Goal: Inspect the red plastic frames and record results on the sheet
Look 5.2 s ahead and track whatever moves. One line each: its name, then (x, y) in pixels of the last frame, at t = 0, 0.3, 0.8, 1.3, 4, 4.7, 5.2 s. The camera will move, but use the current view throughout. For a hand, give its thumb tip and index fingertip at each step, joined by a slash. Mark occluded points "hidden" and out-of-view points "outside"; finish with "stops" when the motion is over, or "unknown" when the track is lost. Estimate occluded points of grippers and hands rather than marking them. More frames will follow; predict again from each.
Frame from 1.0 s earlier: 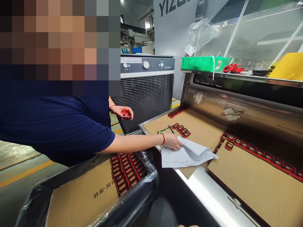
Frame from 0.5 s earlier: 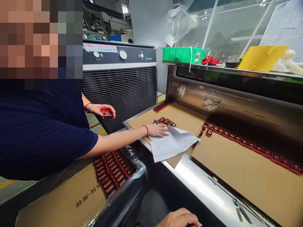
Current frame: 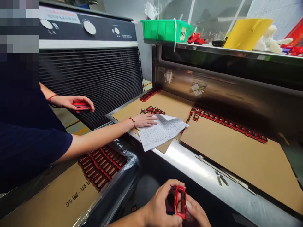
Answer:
white paper record sheet: (161, 132) (161, 132) (161, 132) (161, 132) (161, 132) (161, 130) (156, 148)
red plastic frame: (180, 202) (181, 201) (185, 208) (182, 212) hidden hidden hidden
left hand: (180, 222)/(182, 186) (179, 219)/(183, 184) (181, 226)/(187, 189) outside/(183, 193) (163, 155)/(167, 149) (146, 124)/(144, 119) (146, 121)/(146, 117)
right hand: (185, 200)/(175, 198) (189, 198)/(178, 195) (191, 210)/(181, 208) (189, 216)/(180, 213) (190, 186)/(186, 178) (150, 147)/(146, 143) (169, 153)/(163, 158)

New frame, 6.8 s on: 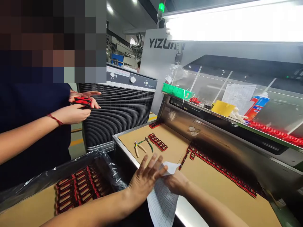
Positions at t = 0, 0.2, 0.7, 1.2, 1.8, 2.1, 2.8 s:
white paper record sheet: (162, 197) (157, 193) (154, 180) (151, 183) (149, 183) (149, 184) (154, 174)
left hand: (154, 175)/(168, 167) (147, 172)/(160, 164) (131, 163)/(136, 152) (126, 178)/(129, 173) (139, 175)/(137, 164) (143, 171)/(139, 162) (157, 173)/(155, 165)
right hand: (164, 182)/(160, 183) (165, 180)/(164, 185) (172, 178)/(168, 182) (142, 173)/(154, 161) (146, 174)/(152, 162) (150, 175)/(159, 163) (196, 118)/(193, 119)

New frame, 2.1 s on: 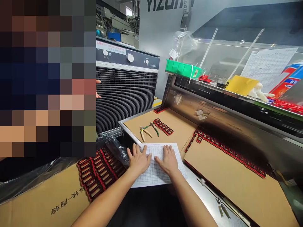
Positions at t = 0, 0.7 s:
white paper record sheet: (155, 165) (161, 157)
left hand: (150, 154)/(145, 146) (163, 155)/(161, 148)
right hand: (156, 157)/(165, 146) (206, 99)/(202, 100)

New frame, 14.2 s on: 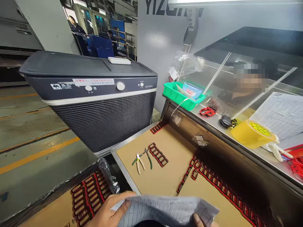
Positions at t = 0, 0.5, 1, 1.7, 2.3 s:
white paper record sheet: (163, 211) (158, 214) (173, 187) (185, 90) (187, 94)
left hand: (129, 202)/(133, 198) (133, 202)/(138, 196) (150, 173)/(150, 172) (173, 71)/(171, 71) (184, 92)/(182, 90)

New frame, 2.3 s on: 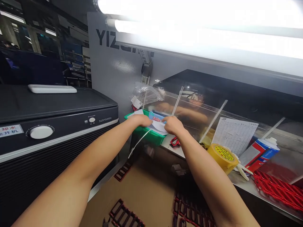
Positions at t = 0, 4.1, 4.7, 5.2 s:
white paper record sheet: (155, 125) (167, 159) hidden hidden
left hand: (152, 122)/(150, 119) outside unknown

